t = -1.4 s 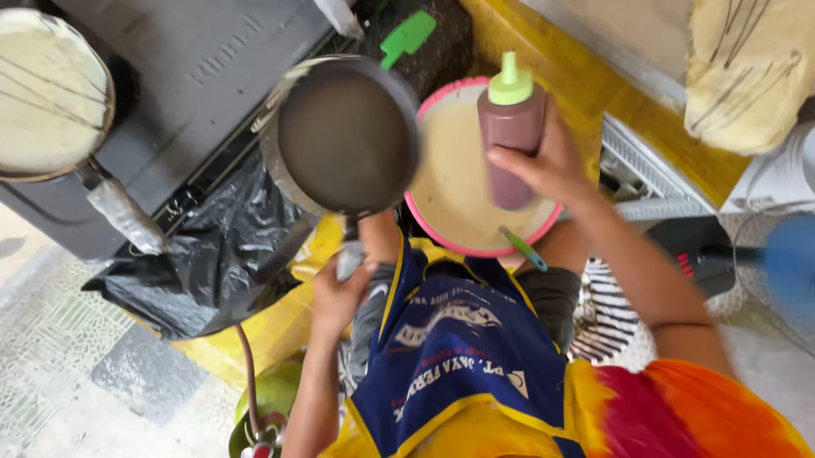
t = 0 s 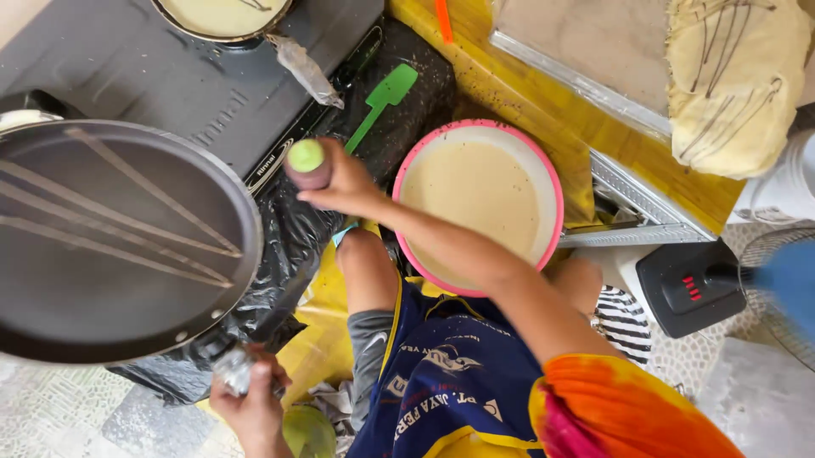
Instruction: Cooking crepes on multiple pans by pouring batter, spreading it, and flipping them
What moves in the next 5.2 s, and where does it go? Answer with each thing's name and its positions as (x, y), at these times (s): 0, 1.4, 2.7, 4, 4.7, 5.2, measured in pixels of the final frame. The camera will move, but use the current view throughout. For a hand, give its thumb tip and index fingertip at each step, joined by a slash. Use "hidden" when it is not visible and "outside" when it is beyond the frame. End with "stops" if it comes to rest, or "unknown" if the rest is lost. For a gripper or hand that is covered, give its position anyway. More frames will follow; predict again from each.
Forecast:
black crepe pan with wrapped handle: (108, 242) (447, 192) (436, 168) (493, 185) (496, 199) (498, 198)
chocolate squeeze bottle with green cap: (308, 165) (287, 170) stops
ladle with green handle: hidden (553, 215) (510, 166) (575, 224) (529, 262) (522, 278)
left hand: (263, 358)/(259, 351) (412, 272)/(398, 278) (428, 258)/(439, 261) (428, 264)/(412, 254) stops
right hand: (300, 198)/(311, 141) (613, 230)/(609, 233) (600, 223)/(592, 199) (622, 279)/(622, 259) (562, 291)/(558, 278) (519, 289)/(532, 280)

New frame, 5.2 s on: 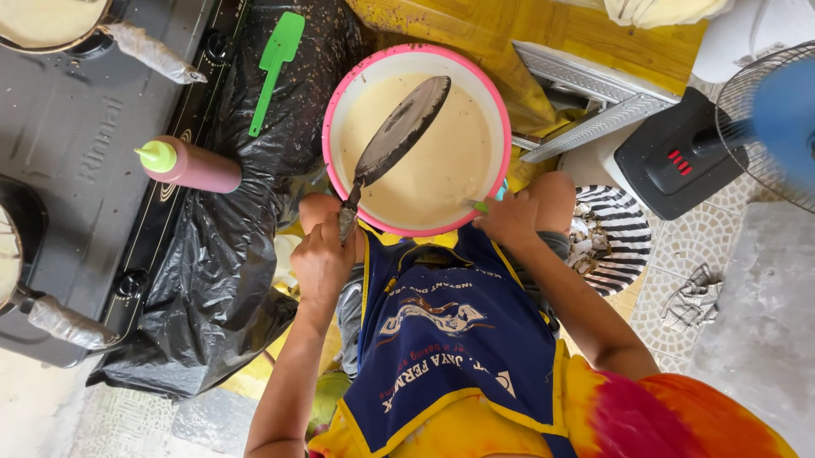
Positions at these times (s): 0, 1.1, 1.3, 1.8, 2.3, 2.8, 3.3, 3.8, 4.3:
black crepe pan with wrapped handle: (402, 130) (381, 107) (379, 143) outside outside (64, 50) stops
black crepe pan with wrapped handle: (45, 15) (45, 15) (45, 15) outside outside outside outside (151, 58) (62, 275)
chocolate squeeze bottle with green cap: (191, 165) (191, 165) (191, 165) (191, 165) (191, 165) (191, 165) (191, 165) (198, 155) (205, 144)
crepe with chocolate stripes: hidden (381, 107) (381, 139) outside outside (54, 20) (64, 49) (64, 49) hidden
left hand: (355, 224)/(332, 214) (360, 219)/(353, 215) (374, 228)/(373, 241) (182, 76)/(204, 89) (99, 35)/(137, 39) (316, 157)/(351, 163) (383, 137)/(397, 139) (356, 189)/(331, 170) (224, 337)/(230, 340)
right hand: (474, 217)/(489, 204) (513, 146)/(506, 143) (255, 109)/(255, 70) outside (536, 80)/(507, 62) (671, 16)/outside outside (347, 148)/(319, 194) (183, 169)/(191, 110)

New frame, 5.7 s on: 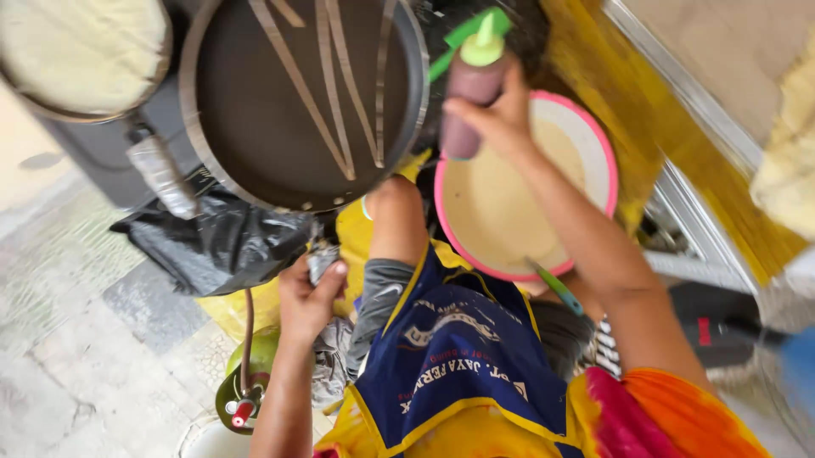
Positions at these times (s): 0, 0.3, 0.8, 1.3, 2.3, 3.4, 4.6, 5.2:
black crepe pan with wrapped handle: (303, 92) (293, 101) (491, 166) (526, 155) (511, 138) (590, 186) (577, 204) (525, 168)
chocolate squeeze bottle with green cap: (472, 92) (425, 90) (352, 87) stops
ladle with green handle: (553, 285) (552, 278) (550, 265) (626, 230) (606, 142) (670, 198) (549, 272) hidden
left hand: (342, 264)/(338, 276) (350, 276)/(343, 274) (441, 254)/(424, 269) (443, 213)/(415, 210) (455, 212)/(462, 233) (501, 257)/(488, 263) (471, 242)/(462, 236) (426, 214)/(416, 213)
right hand: (449, 103)/(489, 54) (351, 127)/(365, 82) (570, 283)/(570, 291) (692, 283)/(687, 258) (664, 227)/(672, 198) (681, 292)/(710, 270) (560, 291)/(563, 289) (219, 199)/(221, 187)

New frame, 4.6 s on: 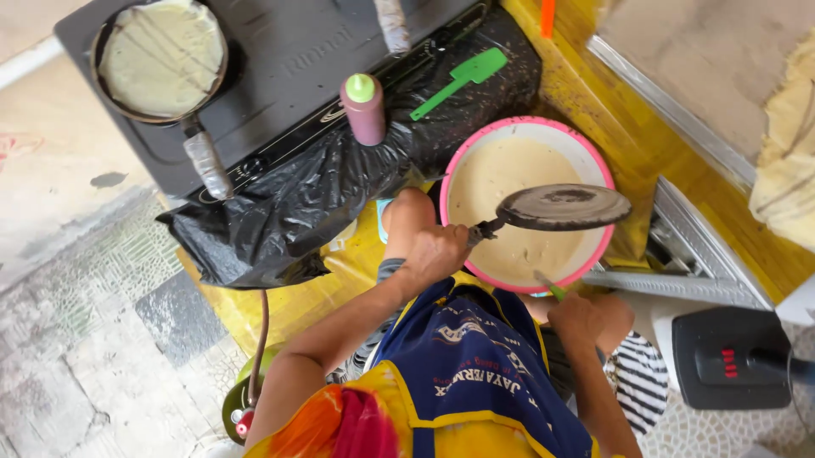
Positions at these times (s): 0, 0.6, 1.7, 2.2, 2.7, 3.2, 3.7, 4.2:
black crepe pan with wrapped handle: (563, 207) (515, 173) (171, 51) (177, 59) (182, 67) (187, 75) stops
black crepe pan with wrapped handle: (160, 59) (160, 59) (597, 118) (814, 166) (810, 130) (338, 69) (207, 155) (512, 205)
chocolate squeeze bottle with green cap: (364, 109) (364, 109) (364, 109) (364, 109) (364, 109) (365, 111) (365, 112) (581, 268)
ladle with green handle: (550, 286) hidden (564, 299) stops
crepe with chocolate stripes: (160, 59) (160, 59) (602, 110) outside outside stops
left hand: (468, 247)/(459, 240) (426, 217)/(418, 218) (205, 132)/(208, 154) unknown
right hand: (562, 306)/(566, 306) (246, 185)/(250, 184) (650, 243)/(606, 212) (798, 234)/outside outside (471, 196)/(434, 188) (344, 133)/(380, 87) (541, 279)/(566, 232)

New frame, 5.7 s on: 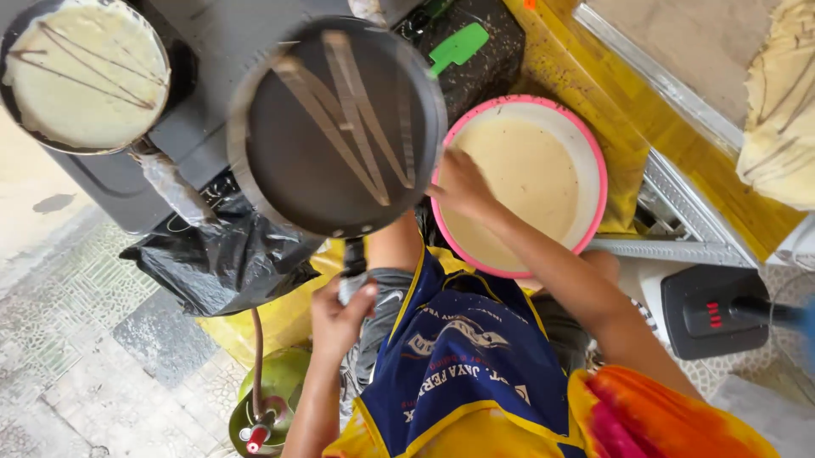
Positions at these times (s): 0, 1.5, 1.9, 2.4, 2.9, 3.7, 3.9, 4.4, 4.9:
black crepe pan with wrapped handle: (339, 127) (570, 152) (546, 146) (607, 190) (640, 188) (659, 177) (669, 167) (689, 182) (684, 168)
ladle with green handle: hidden (599, 158) (597, 143) (593, 173) (637, 177) (632, 195) (652, 214) (647, 184) (665, 191)
left hand: (376, 287)/(369, 295) (464, 191)/(455, 211) (463, 218)/(468, 234) (508, 198)/(495, 223) (496, 240)/(481, 251) (495, 234)/(484, 248) (493, 234)/(481, 247) (502, 240)/(490, 253) (484, 230)/(459, 243)
right hand: (424, 191)/(436, 153) (658, 227)/(658, 197) (659, 213)/(661, 184) (636, 240)/(647, 212) (660, 255)/(682, 229) (682, 272)/(701, 251) (712, 304)/(726, 272) (698, 284)/(716, 252) (692, 272)/(723, 255)

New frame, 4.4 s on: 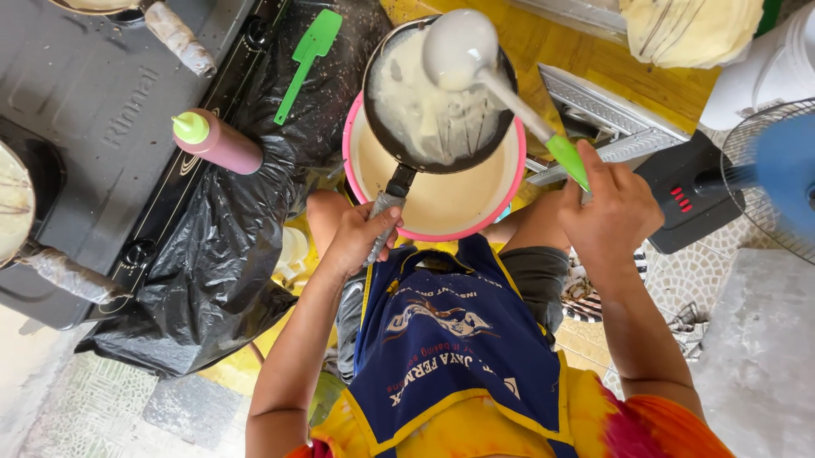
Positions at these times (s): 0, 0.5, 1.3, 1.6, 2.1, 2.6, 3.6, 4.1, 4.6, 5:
black crepe pan with wrapped handle: (102, 5) (102, 5) (102, 5) (102, 5) outside outside outside outside outside outside
black crepe pan with wrapped handle: (438, 97) (414, 87) (413, 111) (369, 96) (318, 31) outside outside outside hidden hidden
ladle with green handle: (512, 102) (546, 100) (497, 213) (494, 215) (503, 218) (513, 221) stops
crepe with chocolate stripes: (96, 4) hidden hidden hidden outside outside outside outside outside outside
left hand: (398, 207)/(397, 223) (383, 204)/(365, 225) (370, 199)/(354, 193) (391, 206)/(385, 213) (367, 164)/(369, 186) (195, 5)/(219, 21) (338, 146)/(380, 150) (538, 69)/(524, 68) outside outside
right hand: (587, 181)/(582, 145) (591, 170)/(609, 143) (517, 228)/(510, 213) (487, 229)/(491, 202) outside/(145, 20) (504, 26)/(473, 31) (720, 63)/(750, 15) (545, 59)/(487, 88) outside outside

